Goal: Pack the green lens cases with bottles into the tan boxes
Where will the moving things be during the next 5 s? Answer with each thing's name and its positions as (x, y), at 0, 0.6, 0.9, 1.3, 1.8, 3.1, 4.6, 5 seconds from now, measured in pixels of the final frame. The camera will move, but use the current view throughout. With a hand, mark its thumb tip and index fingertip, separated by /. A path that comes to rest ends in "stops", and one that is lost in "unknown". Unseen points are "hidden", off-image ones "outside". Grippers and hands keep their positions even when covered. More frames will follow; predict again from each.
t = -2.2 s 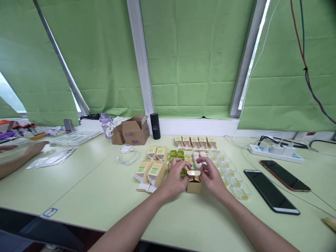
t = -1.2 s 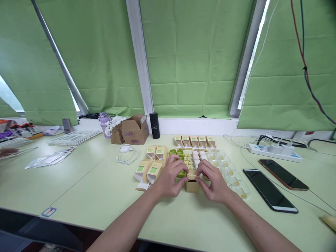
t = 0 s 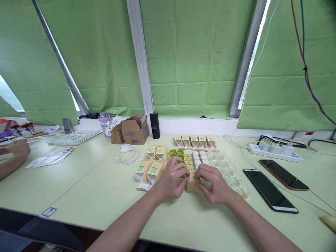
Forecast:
small tan box: (193, 183) (195, 181) (197, 181) (197, 182) (199, 182) (169, 142) hidden (168, 139)
left hand: (187, 178)/(189, 179) (183, 173)/(190, 168) (183, 177)/(191, 174) (185, 175)/(190, 171) (195, 188)/(205, 174) (171, 141)/(170, 137) (173, 143)/(174, 139) (176, 148)/(181, 145)
right hand: (198, 183)/(199, 183) (201, 181)/(197, 171) (208, 184)/(199, 171) (211, 176)/(201, 166) (212, 168)/(206, 158) (207, 168)/(200, 160) (197, 182)/(191, 185) (193, 183)/(190, 188)

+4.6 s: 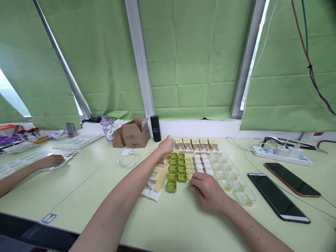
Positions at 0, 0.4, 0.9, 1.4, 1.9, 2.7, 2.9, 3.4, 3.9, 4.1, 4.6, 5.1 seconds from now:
green lens case: (171, 186) (171, 186) (171, 186) (179, 194) (187, 176) (192, 171) (192, 170) (191, 169) (192, 170) (192, 170) (193, 170) (186, 169)
left hand: (174, 147)/(175, 142) (176, 152)/(181, 149) (172, 163)/(178, 159) (176, 168)/(182, 166) (177, 168)/(184, 166) (184, 173)/(191, 167) (186, 173)/(189, 165) (187, 170)/(186, 165) (188, 169)/(187, 169) (186, 169)/(187, 173) (186, 176)/(190, 163) (184, 174)/(190, 163)
right hand: (199, 187)/(192, 191) (195, 189)/(191, 194) (184, 199)/(173, 187) (189, 198)/(185, 198) (195, 183)/(190, 180) (196, 175)/(198, 164) (196, 175)/(198, 163) (197, 176)/(196, 162) (195, 176)/(194, 164) (195, 176)/(194, 164) (195, 175)/(193, 165) (195, 175)/(192, 168)

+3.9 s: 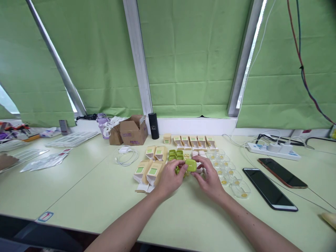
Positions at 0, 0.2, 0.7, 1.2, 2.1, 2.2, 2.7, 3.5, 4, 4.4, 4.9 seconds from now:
green lens case: (191, 165) (191, 165) (192, 166) (186, 164) (182, 158) (182, 158) (182, 158) (186, 162) (187, 162) (188, 164) (189, 166)
small pale yellow plastic loop: hidden hidden hidden hidden hidden hidden (192, 169) (199, 163) (198, 163) (196, 163) (194, 166)
left hand: (187, 164)/(186, 165) (185, 164)/(186, 169) (185, 171)/(189, 158) (183, 169)/(189, 158) (183, 163)/(179, 152) (183, 163)/(179, 152) (182, 164)/(180, 152) (185, 169)/(186, 157) (185, 169)/(186, 157) (187, 170)/(187, 159) (189, 173)/(190, 161)
right hand: (194, 171)/(192, 159) (193, 171)/(193, 160) (194, 170)/(192, 161) (194, 170)/(190, 164) (193, 181)/(186, 181) (195, 181)/(186, 181) (197, 169)/(191, 172) (200, 159)/(198, 163) (198, 162)/(198, 159) (197, 164)/(196, 162) (196, 168)/(194, 166)

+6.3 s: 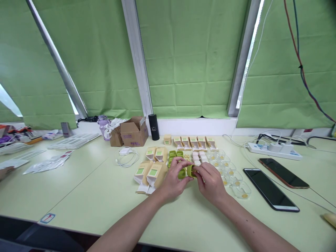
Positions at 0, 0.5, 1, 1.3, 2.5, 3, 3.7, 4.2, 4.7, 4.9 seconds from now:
left hand: (190, 178)/(193, 165) (190, 178)/(193, 166) (187, 174)/(189, 162) (190, 176)/(190, 163) (187, 169)/(187, 171) (186, 168)/(186, 171) (186, 168)/(186, 171) (186, 168)/(185, 171) (184, 167)/(184, 170) (184, 166)/(184, 168)
right hand: (198, 171)/(193, 172) (196, 171)/(192, 173) (198, 174)/(192, 163) (196, 175)/(190, 162) (197, 174)/(191, 164) (196, 174)/(191, 163) stops

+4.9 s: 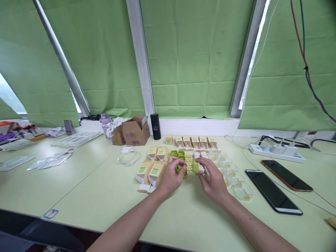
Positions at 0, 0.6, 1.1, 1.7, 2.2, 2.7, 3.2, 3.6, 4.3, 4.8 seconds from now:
green lens case: (196, 167) (195, 167) (193, 167) (193, 167) (193, 167) (193, 167) (193, 166) (194, 165) (195, 169) (187, 162)
small pale yellow plastic loop: (191, 167) (188, 167) hidden hidden hidden hidden hidden hidden hidden (184, 162)
left hand: (185, 166)/(186, 168) (191, 174)/(191, 160) (190, 174)/(191, 162) (191, 174)/(191, 162) (191, 173)/(191, 162) (191, 173)/(191, 162) (192, 173)/(191, 162) (192, 173)/(191, 161) (192, 175)/(197, 162) (189, 168)/(187, 157)
right hand: (200, 173)/(196, 161) (199, 173)/(194, 161) (197, 174)/(193, 168) (198, 173)/(191, 168) (198, 173)/(191, 167) (198, 173)/(192, 169) (198, 173)/(191, 168) (198, 172)/(194, 167) (199, 165)/(199, 172) (207, 161)/(205, 165)

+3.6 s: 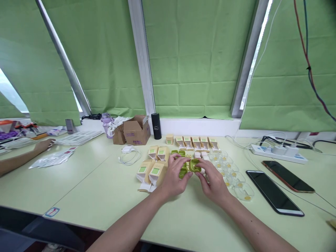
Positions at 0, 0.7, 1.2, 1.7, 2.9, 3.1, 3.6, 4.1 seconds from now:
green lens case: (195, 165) (195, 169) (188, 162) (183, 157) (185, 160) (186, 162) (187, 163) (188, 164)
small white bottle: hidden hidden (210, 176) (210, 174) (204, 161) (202, 163) (201, 166) (202, 167)
left hand: (193, 173)/(192, 161) (193, 175)/(197, 162) (190, 168)/(188, 157) (185, 162)/(181, 151) (187, 168)/(182, 155) (188, 170)/(184, 156) (189, 170)/(186, 157) (189, 171)/(187, 159)
right hand: (198, 172)/(195, 167) (200, 164)/(200, 171) (207, 162)/(206, 165) (209, 174)/(209, 172) (206, 161)/(203, 160) (205, 163)/(202, 162) (202, 168)/(201, 162) (198, 170)/(199, 164)

